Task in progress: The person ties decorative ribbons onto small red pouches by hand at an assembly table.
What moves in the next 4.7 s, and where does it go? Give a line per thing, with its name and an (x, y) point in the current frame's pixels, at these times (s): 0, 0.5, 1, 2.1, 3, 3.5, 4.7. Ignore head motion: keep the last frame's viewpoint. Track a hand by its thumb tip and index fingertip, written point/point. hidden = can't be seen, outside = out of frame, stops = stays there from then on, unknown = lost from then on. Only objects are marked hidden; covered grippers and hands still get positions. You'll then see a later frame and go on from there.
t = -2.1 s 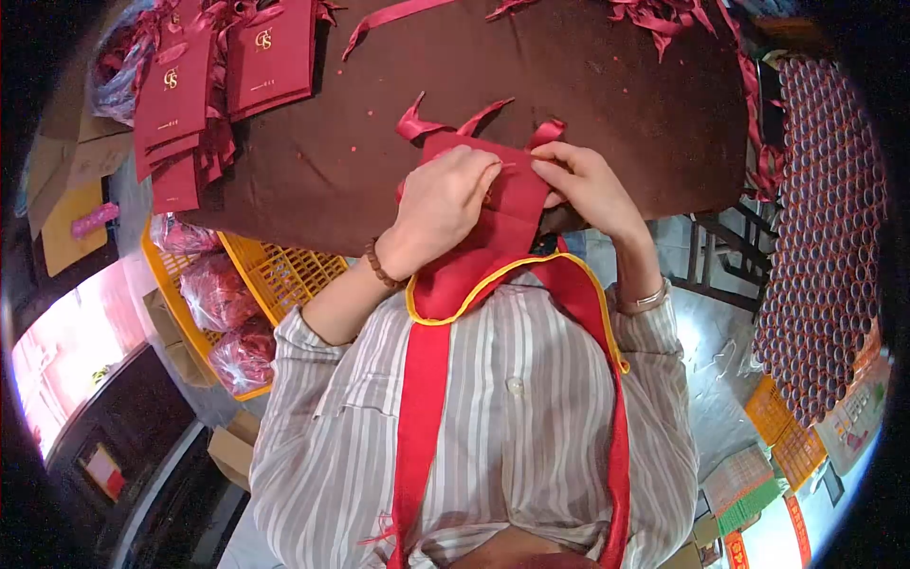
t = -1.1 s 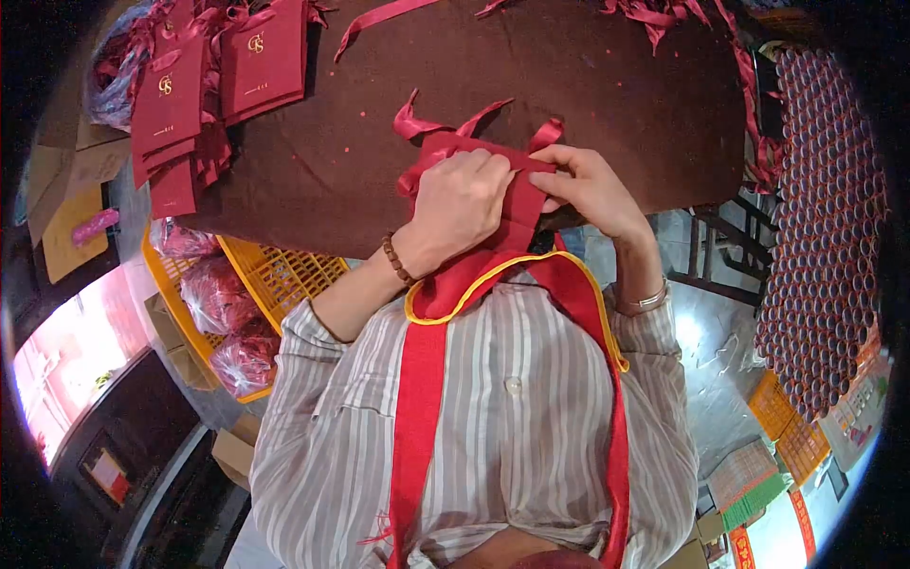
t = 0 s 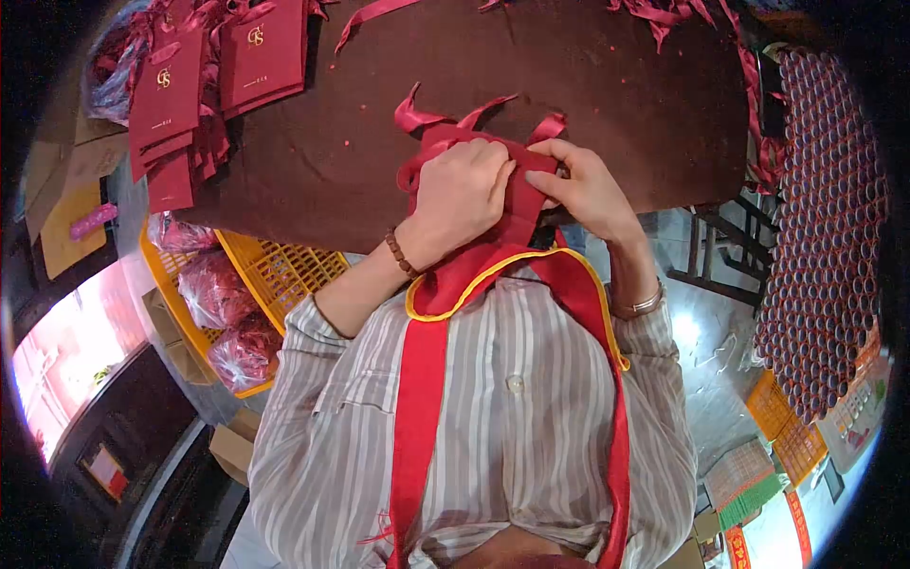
red paper pouch with gold logo: (508, 211) (514, 209) (513, 210) (515, 214) (510, 192) (491, 194) (502, 194)
red satin ribbon: (408, 171) (412, 167) (412, 170) (416, 173) (407, 167) (461, 114) (399, 143)
left hand: (507, 168)/(497, 166) (512, 172)/(497, 175) (512, 166)/(500, 168) (504, 189)/(498, 185) (509, 157)/(496, 155) (471, 147)/(468, 144) (494, 152)/(483, 155)
right hand: (528, 176)/(522, 160) (529, 173)/(526, 161) (529, 174)/(524, 163) (532, 182)/(530, 162) (519, 163)/(517, 139) (516, 157)/(518, 157) (518, 157)/(510, 147)

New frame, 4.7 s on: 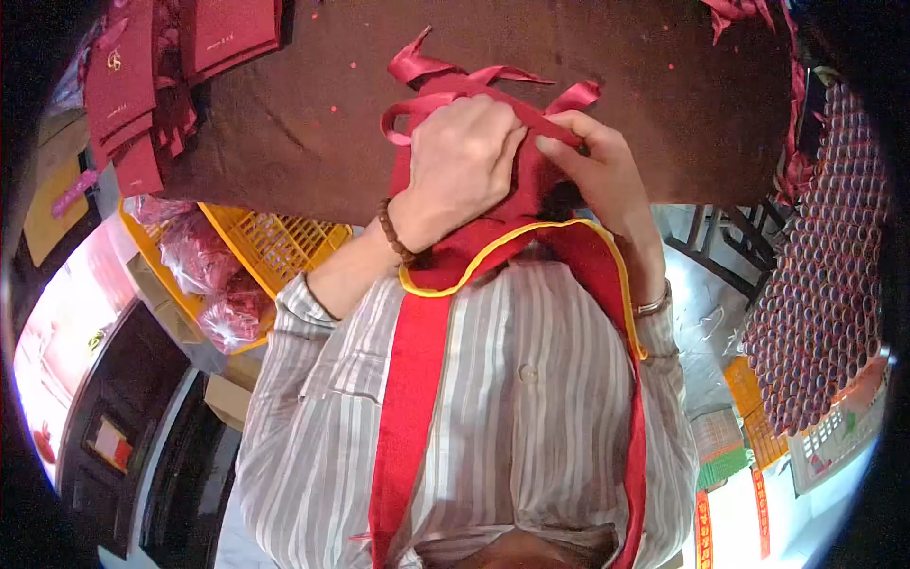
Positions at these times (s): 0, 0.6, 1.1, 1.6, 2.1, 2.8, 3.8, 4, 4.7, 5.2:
red paper pouch with gold logo: (519, 185) (521, 204) (522, 203) (505, 207) (473, 193) (461, 190) (458, 177) (453, 175) (457, 136) (329, 127)
red satin ribbon: (398, 117) (401, 125) (401, 126) (388, 144) (462, 175) (444, 176) (479, 138) (478, 130) (505, 68) (364, 50)
left hand: (515, 136)/(502, 139) (516, 154)/(516, 148) (518, 171)/(521, 162) (516, 160)/(512, 155) (513, 119)/(500, 114) (511, 135)/(492, 140) (488, 98)/(440, 87) (489, 67)/(464, 75) (365, 88)/(367, 53) (254, 125)/(269, 62)
right hand: (543, 141)/(533, 126) (538, 152)/(537, 123) (546, 156)/(549, 121) (539, 164)/(539, 125) (529, 166)/(542, 140) (521, 166)/(532, 143) (523, 172)/(535, 142) (507, 177)/(527, 140) (539, 150)/(564, 101) (612, 119)/(599, 111)

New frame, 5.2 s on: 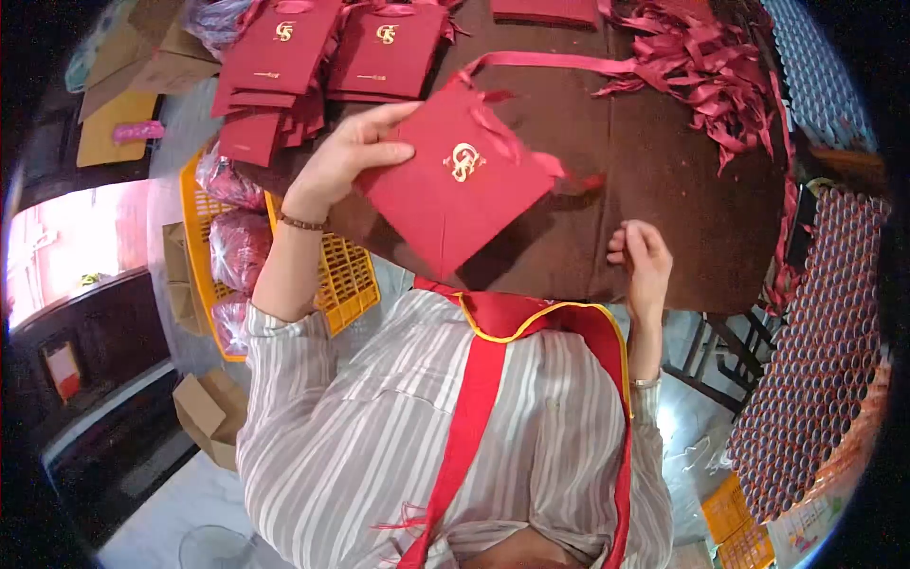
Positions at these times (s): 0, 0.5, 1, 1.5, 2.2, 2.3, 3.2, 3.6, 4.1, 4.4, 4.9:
red paper pouch with gold logo: (455, 176) (422, 68) (305, 33) (323, 35) (402, 27) (413, 31) (376, 37) (380, 43) (397, 51) stops
red paper pouch with gold logo: (545, 9) (545, 9) (545, 9) (545, 9) (545, 9) (545, 9) (545, 9) (545, 9) (545, 9) outside (604, 151)
red paper pouch with gold logo: (282, 43) (282, 43) (282, 43) (282, 43) (282, 43) (282, 43) (268, 42) (268, 36) (305, 35) stops
red satin ribbon: (496, 135) (437, 15) hidden hidden outside outside outside (393, 1) (404, 10) stops
left hand: (410, 149)/(428, 113) (339, 94)/(345, 58) (266, 50)/(264, 24) (249, 4)/outside (452, 41)/(440, 17) (456, 50)/(445, 26) (231, 82)/(222, 77) (235, 47)/(204, 44) (530, 25)/outside outside (604, 114)/(599, 93)
right hand: (634, 227)/(626, 221) (515, 277)/(519, 271) (520, 270)/(524, 258) (521, 270)/(525, 259) (520, 268)/(521, 255) (509, 237)/(506, 209) (387, 68)/(414, 31) (399, 82)/(417, 51) (528, 129)/(526, 119) (585, 149)/(580, 140) (643, 170)/(649, 135)

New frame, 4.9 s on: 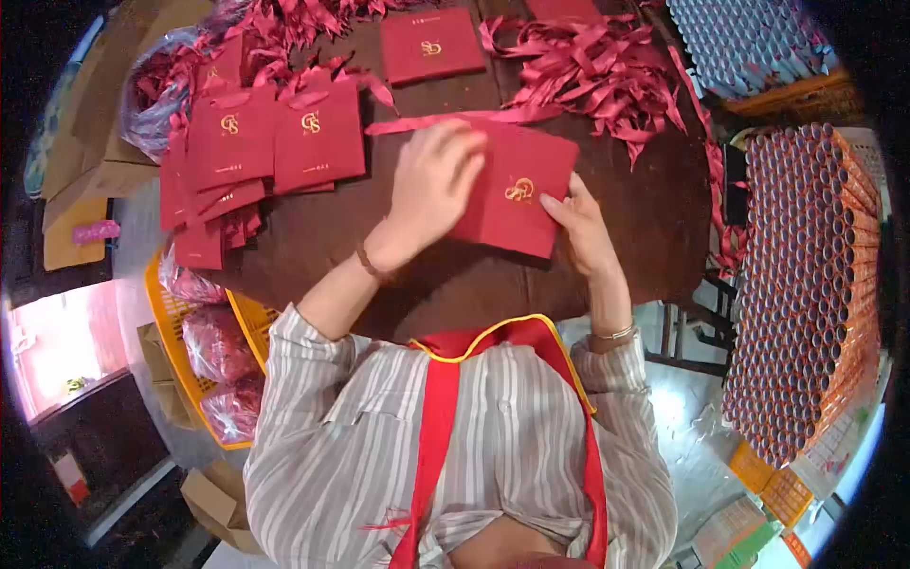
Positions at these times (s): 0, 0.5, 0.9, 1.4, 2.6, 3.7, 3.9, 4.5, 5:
red paper pouch with gold logo: (509, 188) (509, 278) (497, 285) (512, 292) (506, 292) (503, 300) (503, 301) (504, 302) (508, 309)
red satin ribbon: (441, 119) (441, 119) (443, 121) (453, 130) (382, 205) (392, 213) (389, 212) (394, 216) (410, 223)
left hand: (489, 163)/(480, 144) (477, 238)/(472, 235) (517, 131)/(506, 112) (535, 126)/(530, 120) (396, 263)/(412, 252) (476, 258)/(473, 253) (483, 261)/(479, 258) (488, 266)/(486, 264) (492, 282)/(488, 279)
right hand: (543, 198)/(546, 161) (518, 248)/(517, 230) (506, 260)/(507, 242) (525, 259)/(524, 239) (533, 238)/(524, 233) (508, 260)/(494, 256) (509, 259)/(493, 256) (511, 256)/(497, 258) (513, 257)/(505, 258)

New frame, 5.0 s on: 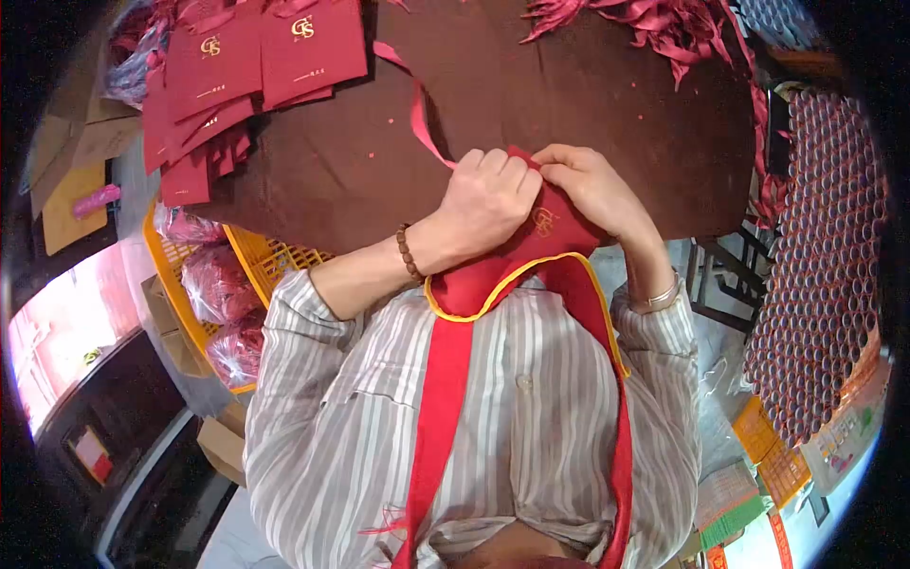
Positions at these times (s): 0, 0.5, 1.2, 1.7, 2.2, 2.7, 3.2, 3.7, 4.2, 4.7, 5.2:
red paper pouch with gold logo: (537, 228) (534, 230) (513, 220) (513, 224) (512, 223) (509, 234) (509, 229) (506, 221) stops
red satin ribbon: (421, 125) (429, 120) (439, 98) (420, 104) (446, 176) (442, 173) (447, 178) (451, 155) (402, 119) (402, 121) (391, 126)
left hand: (521, 194)/(516, 190) (518, 199)/(512, 195) (507, 195)/(502, 184) (495, 172)/(488, 172) (509, 153)/(512, 153) (507, 170)/(496, 164) (520, 178)/(520, 182) (540, 100)/(536, 110) (497, 146)/(491, 139) (476, 158)/(471, 150) (473, 162)/(477, 139)
right hand: (546, 167)/(535, 168) (542, 174)/(532, 169) (524, 171)/(517, 164) (528, 174)/(517, 157) (528, 195)/(535, 175) (517, 205)/(518, 184) (525, 198)/(524, 180) (521, 185)/(517, 168) (520, 178)/(522, 153) (567, 188)/(577, 167) (561, 198)/(564, 184)

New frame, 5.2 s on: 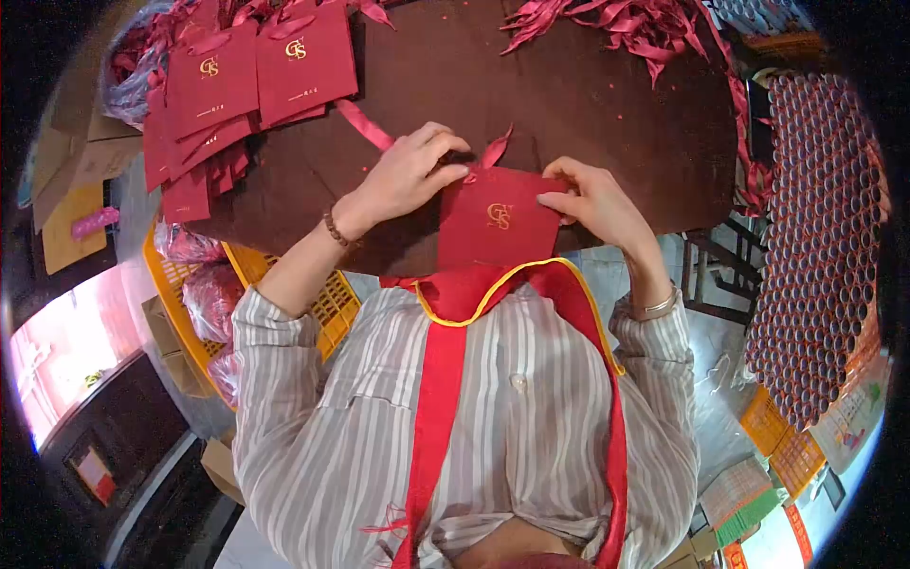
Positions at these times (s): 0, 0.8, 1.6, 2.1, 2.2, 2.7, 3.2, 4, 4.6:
red paper pouch with gold logo: (498, 223) (498, 215) (487, 217) (504, 229) (503, 231) (508, 229) (510, 229) (521, 234) (514, 226)
red satin ribbon: (381, 139) (404, 230) (373, 146) (448, 186) (442, 187) (443, 186) (457, 174) (438, 192) (432, 187)
left hand: (460, 170)/(463, 148) (390, 236)/(408, 231) (299, 128)/(315, 105) (495, 223)/(492, 216) (497, 221)/(497, 211) (512, 206)/(505, 197) (510, 190)/(507, 185) (524, 196)/(515, 198) (504, 194)/(492, 195)
right hand: (546, 199)/(549, 186) (556, 175)/(544, 187) (543, 184)/(530, 188) (531, 193)/(534, 191) (532, 189)/(534, 190) (534, 202)/(529, 192) (533, 197)/(529, 187) (537, 200)/(531, 194) (541, 189)/(527, 190)

